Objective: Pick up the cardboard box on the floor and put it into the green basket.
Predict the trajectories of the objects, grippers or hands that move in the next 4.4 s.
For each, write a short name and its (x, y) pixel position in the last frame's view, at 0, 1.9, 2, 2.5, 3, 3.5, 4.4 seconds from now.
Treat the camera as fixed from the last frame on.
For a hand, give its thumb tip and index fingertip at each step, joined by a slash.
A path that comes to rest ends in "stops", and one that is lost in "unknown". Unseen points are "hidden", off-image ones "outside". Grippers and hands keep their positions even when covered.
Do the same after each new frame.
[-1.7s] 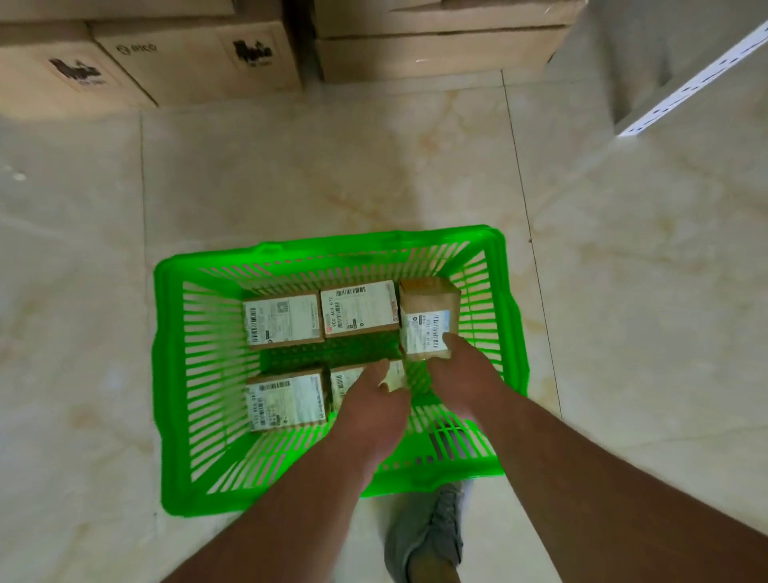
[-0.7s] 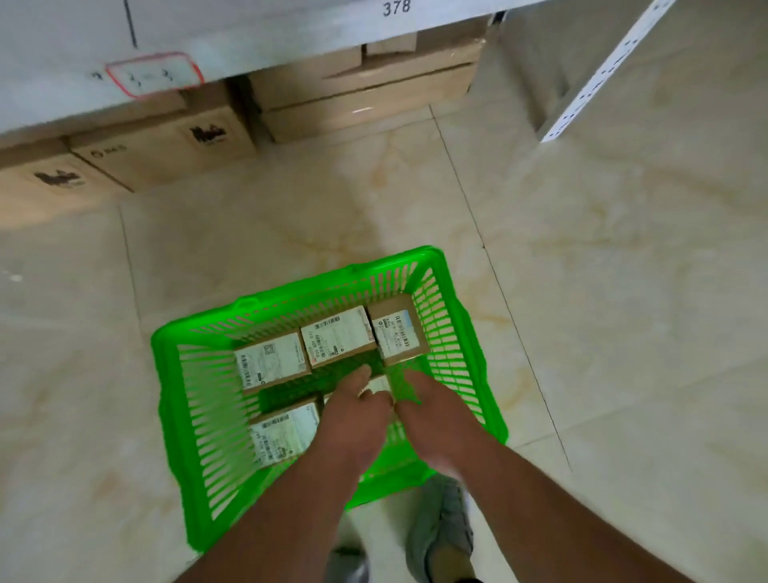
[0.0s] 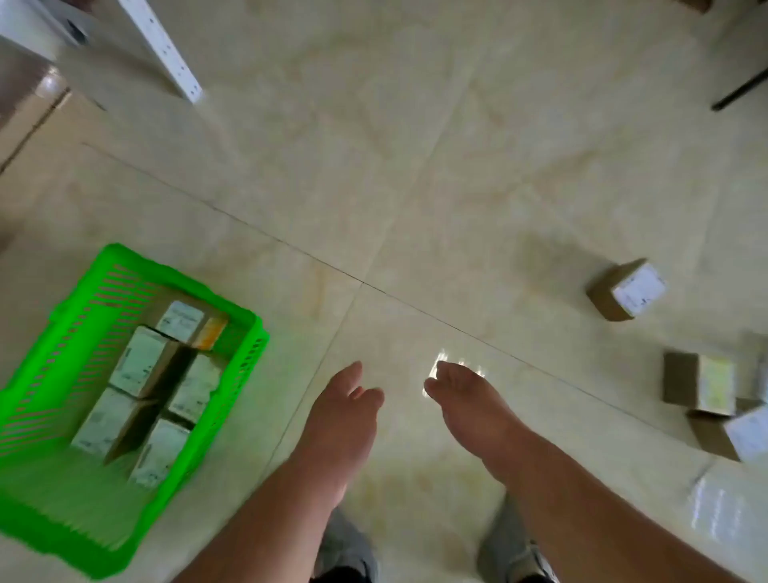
cardboard box with white and red label: (628, 290) (628, 290) (628, 290) (631, 293) (571, 282) (412, 371) (83, 502)
left hand: (378, 390)/(362, 356) (692, 304)/(658, 289) (672, 295)/(640, 282) (645, 302)/(639, 297) (604, 304)/(590, 284) (448, 443)/(426, 408) outside/(6, 572)

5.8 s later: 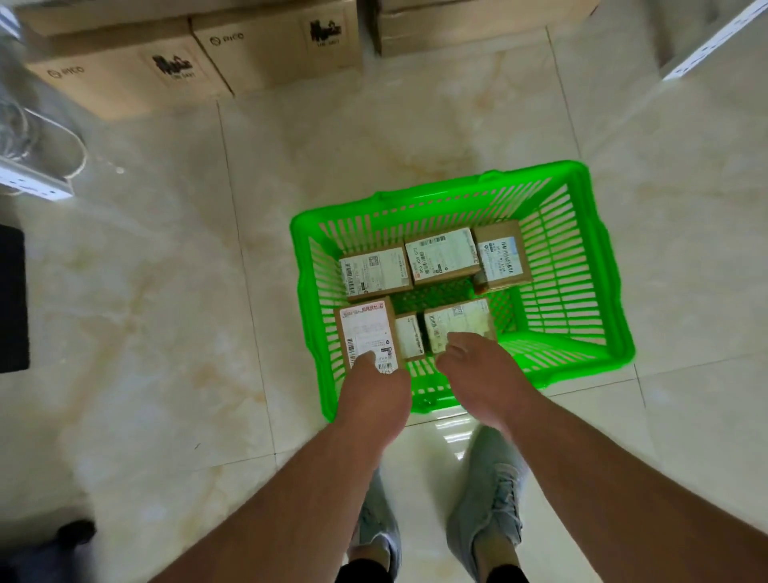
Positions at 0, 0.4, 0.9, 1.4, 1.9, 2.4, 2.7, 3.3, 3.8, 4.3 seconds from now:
left hand: (396, 367)/(384, 351) (537, 393)/(509, 349) outside/(743, 563) outside outside outside outside outside outside outside
right hand: (442, 360)/(439, 359) (583, 438)/(585, 416) outside outside outside outside outside outside outside outside

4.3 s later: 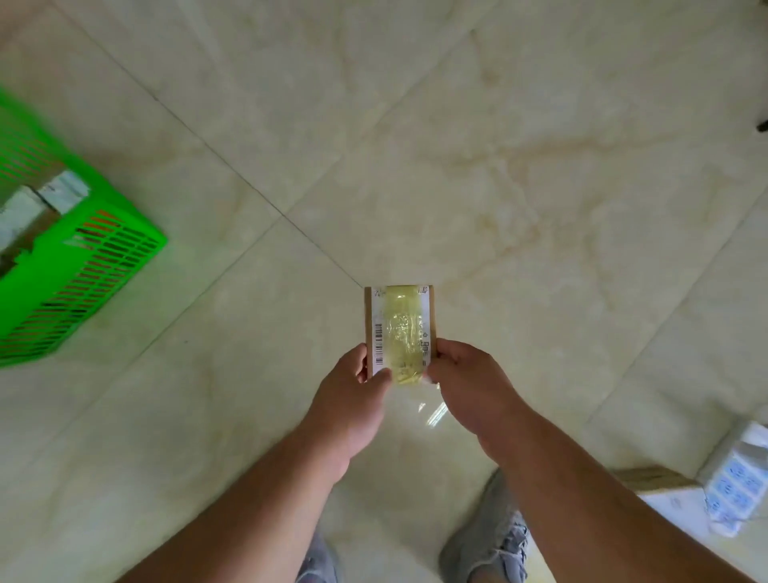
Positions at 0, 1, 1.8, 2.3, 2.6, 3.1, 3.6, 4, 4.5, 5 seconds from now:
cardboard box with yellow-taped label: (401, 332) outside outside outside outside stops
left hand: (387, 370)/(397, 351) outside outside outside outside outside (169, 273)/(185, 258) (422, 425)/(412, 376) (580, 517)/(551, 455) (706, 465)/(659, 409)
right hand: (434, 371)/(413, 365) outside outside outside outside outside/(15, 200) (223, 303)/(242, 301) (482, 491)/(495, 508) outside (726, 580)/outside

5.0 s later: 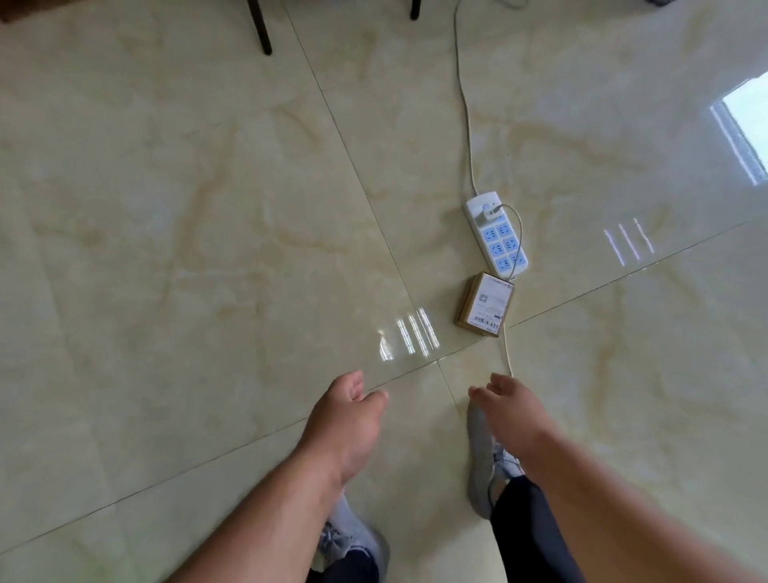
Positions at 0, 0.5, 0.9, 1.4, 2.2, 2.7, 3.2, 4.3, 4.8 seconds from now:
cardboard box with white QR-code label: (486, 304) (486, 304) (485, 303) (438, 320) outside outside outside outside outside
left hand: (380, 389)/(357, 366) (466, 320)/(440, 310) (486, 309)/(471, 298) (448, 341)/(445, 323) outside outside outside outside outside
right hand: (469, 388)/(489, 373) (524, 334)/(529, 331) (506, 315)/(498, 316) (464, 328)/(449, 325) outside outside outside outside outside

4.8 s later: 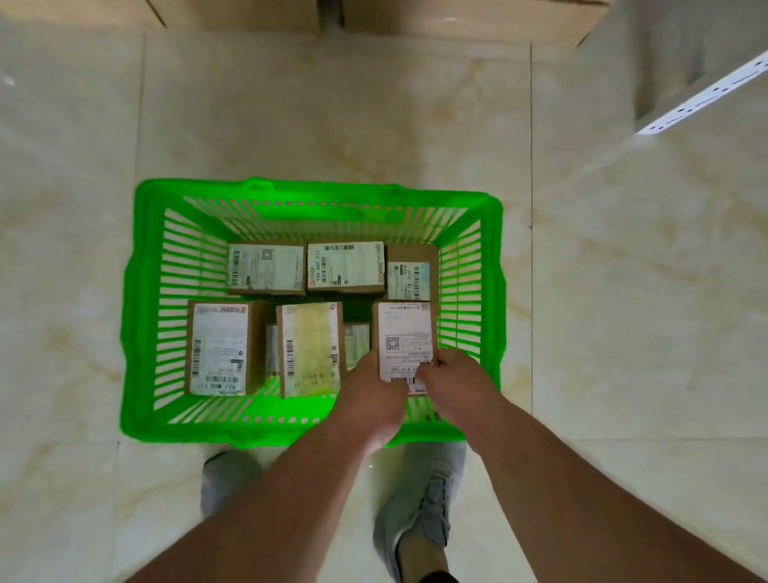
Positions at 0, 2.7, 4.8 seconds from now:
cardboard box with white and red label: (224, 347) (245, 253) (244, 249)
cardboard box with yellow-taped label: (311, 349) (311, 349) (338, 244)
left hand: (399, 379)/(412, 347) (200, 263)/(218, 229) (324, 287)/(341, 253)
right hand: (421, 370)/(410, 355) (189, 284)/(176, 280) (351, 320)/(349, 310)

